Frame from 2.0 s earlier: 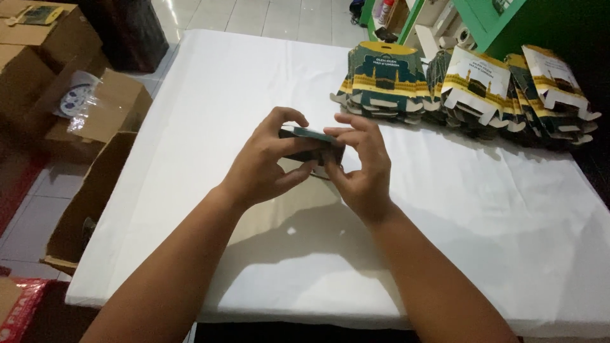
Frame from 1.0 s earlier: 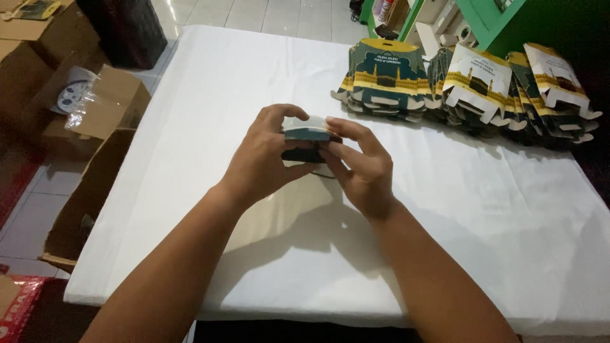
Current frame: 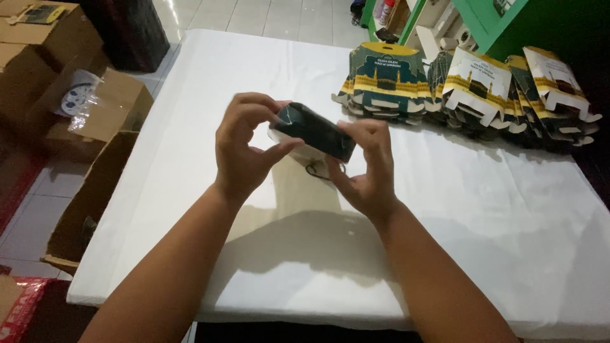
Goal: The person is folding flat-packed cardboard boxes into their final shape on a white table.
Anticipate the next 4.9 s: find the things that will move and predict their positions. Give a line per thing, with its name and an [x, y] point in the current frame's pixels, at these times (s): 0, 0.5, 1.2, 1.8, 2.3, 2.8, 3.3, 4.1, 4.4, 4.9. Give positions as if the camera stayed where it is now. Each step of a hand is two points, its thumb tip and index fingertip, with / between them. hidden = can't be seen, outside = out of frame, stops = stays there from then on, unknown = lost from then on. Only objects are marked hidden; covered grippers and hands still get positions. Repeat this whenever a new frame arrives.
green and yellow cardboard gift box: [311, 133] [316, 128] [328, 146] [329, 146] [329, 145] [327, 145] [329, 131] [320, 145] [319, 148] [316, 143]
left hand: [304, 135]/[282, 115] [326, 163]/[306, 110] [324, 183]/[327, 151] [323, 182]/[325, 150] [326, 180]/[324, 147] [325, 180]/[316, 144] [323, 181]/[324, 128] [311, 159]/[304, 127] [319, 164]/[309, 123] [301, 156]/[308, 118]
right hand: [325, 155]/[342, 121] [315, 159]/[328, 134] [336, 161]/[343, 113] [324, 157]/[348, 112] [331, 154]/[345, 111] [333, 155]/[343, 111] [318, 154]/[353, 109] [334, 167]/[347, 123] [327, 167]/[341, 125] [331, 161]/[342, 125]

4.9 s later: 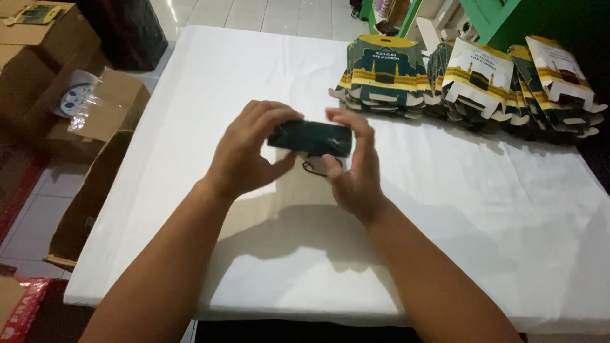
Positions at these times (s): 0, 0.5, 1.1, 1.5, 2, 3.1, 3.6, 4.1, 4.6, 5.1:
green and yellow cardboard gift box: [310, 139] [326, 98] [294, 120] [274, 106] [278, 107] [302, 135] [304, 142] [304, 145] [304, 146] [307, 142]
left hand: [296, 153]/[300, 114] [312, 142]/[281, 106] [315, 164]/[269, 77] [292, 138]/[238, 68] [294, 139]/[244, 69] [296, 161]/[292, 94] [274, 126]/[281, 101] [292, 130]/[280, 133] [300, 132]/[306, 126] [302, 141]/[293, 117]
right hand: [325, 158]/[336, 120] [355, 116]/[361, 105] [338, 144]/[317, 115] [321, 175]/[324, 172] [330, 169]/[324, 158] [333, 151]/[336, 142] [330, 143]/[334, 125] [327, 142]/[337, 131] [306, 147]/[307, 120] [333, 143]/[341, 118]

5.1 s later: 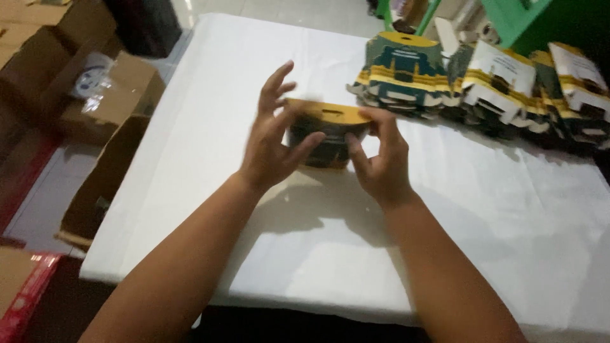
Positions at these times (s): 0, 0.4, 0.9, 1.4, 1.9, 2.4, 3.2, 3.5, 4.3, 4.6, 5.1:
green and yellow cardboard gift box: [326, 135] [321, 129] [57, 118] hidden hidden hidden hidden hidden hidden hidden hidden
green and yellow cardboard gift box: [404, 67] [404, 67] [404, 67] [404, 67] [404, 67] [403, 66] [308, 127] [320, 107] [335, 127] [328, 114] [332, 128]
left hand: [322, 134]/[314, 110] [304, 168]/[301, 128] [39, 132]/[28, 135] [131, 104]/[121, 96] [329, 142]/[326, 131] [327, 146]/[327, 134] [243, 85]/[294, 115] [297, 115]/[302, 103] [346, 184]/[325, 74] [334, 164]/[312, 83] [331, 166]/[279, 92]
right hand: [352, 137]/[361, 113] [327, 146]/[324, 143] [319, 167]/[318, 156] [321, 168]/[318, 157] [349, 113]/[359, 114] [365, 81]/[384, 87] [354, 96]/[351, 99] [371, 112]/[390, 81] [358, 145]/[351, 97] [351, 143]/[398, 86] [342, 143]/[351, 125]

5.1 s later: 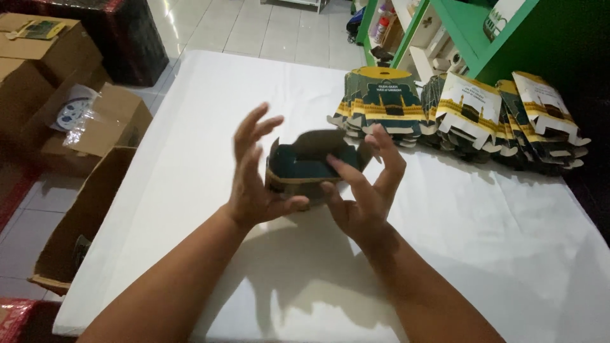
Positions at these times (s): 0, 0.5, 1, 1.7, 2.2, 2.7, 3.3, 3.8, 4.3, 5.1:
green and yellow cardboard gift box: [313, 167] [319, 168] [313, 158] [322, 151] [323, 152] [311, 153] [332, 153] [323, 156] [319, 149] [323, 158]
left hand: [313, 205]/[259, 143] [299, 175]/[304, 168] [294, 149]/[303, 150] [319, 183]/[318, 165] [316, 183]/[315, 176] [292, 177]/[265, 111] [319, 192]/[322, 169] [316, 185]/[312, 176] [318, 191]/[313, 176] [305, 172]/[302, 153]
right hand: [323, 182]/[330, 164] [320, 180]/[326, 168] [350, 190]/[325, 164] [316, 183]/[327, 168] [318, 184]/[322, 184] [302, 203]/[327, 187] [326, 174]/[323, 165] [324, 183]/[338, 174] [321, 180]/[327, 178] [338, 172]/[343, 161]

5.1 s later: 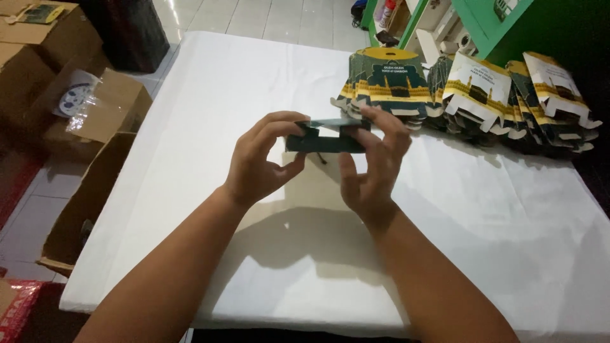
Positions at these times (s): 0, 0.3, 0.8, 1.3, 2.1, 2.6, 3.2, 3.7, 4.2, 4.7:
green and yellow cardboard gift box: [326, 136] [327, 145] [327, 145] [326, 142] [314, 139] [308, 137] [309, 127] [322, 143] [330, 155] [325, 147]
left hand: [307, 151]/[305, 130] [307, 158]/[308, 135] [312, 164]/[301, 157] [309, 157]/[301, 153] [318, 158]/[316, 147] [313, 149]/[309, 143] [295, 126]/[276, 104] [325, 181]/[322, 141] [321, 194]/[331, 163] [319, 181]/[319, 151]
right hand: [341, 151]/[347, 139] [315, 152]/[329, 151] [328, 145]/[332, 158] [328, 155]/[330, 146] [320, 147]/[328, 141] [318, 155]/[325, 133] [320, 153]/[352, 117] [335, 166]/[346, 112] [349, 146]/[350, 126] [331, 153]/[344, 114]

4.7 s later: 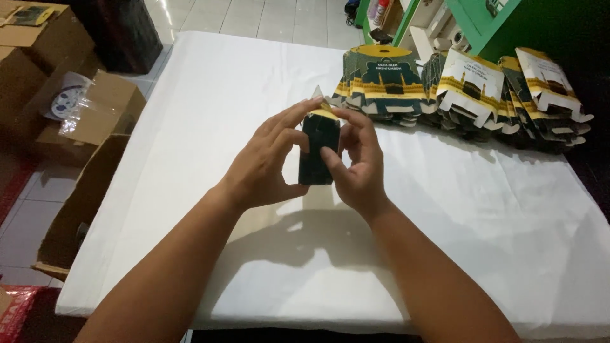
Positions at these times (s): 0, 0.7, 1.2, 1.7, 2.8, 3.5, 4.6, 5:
green and yellow cardboard gift box: [319, 145] [320, 143] [319, 143] [313, 129] [319, 152] [308, 102] [307, 132] [285, 116]
short black cord: [306, 124] [306, 124] [306, 124] [306, 124] [306, 124] [306, 124] [358, 170] [354, 140]
left hand: [314, 180]/[313, 149] [314, 181]/[313, 147] [316, 179]/[314, 147] [318, 169]/[309, 127] [316, 169]/[315, 129] [291, 130]/[264, 101] [325, 180]/[286, 98] [296, 138]/[262, 83]
right hand: [326, 151]/[338, 112] [332, 149]/[338, 111] [337, 147]/[339, 110] [303, 164]/[336, 115] [322, 169]/[335, 135] [332, 141]/[396, 95] [357, 164]/[327, 112] [357, 124]/[365, 120]

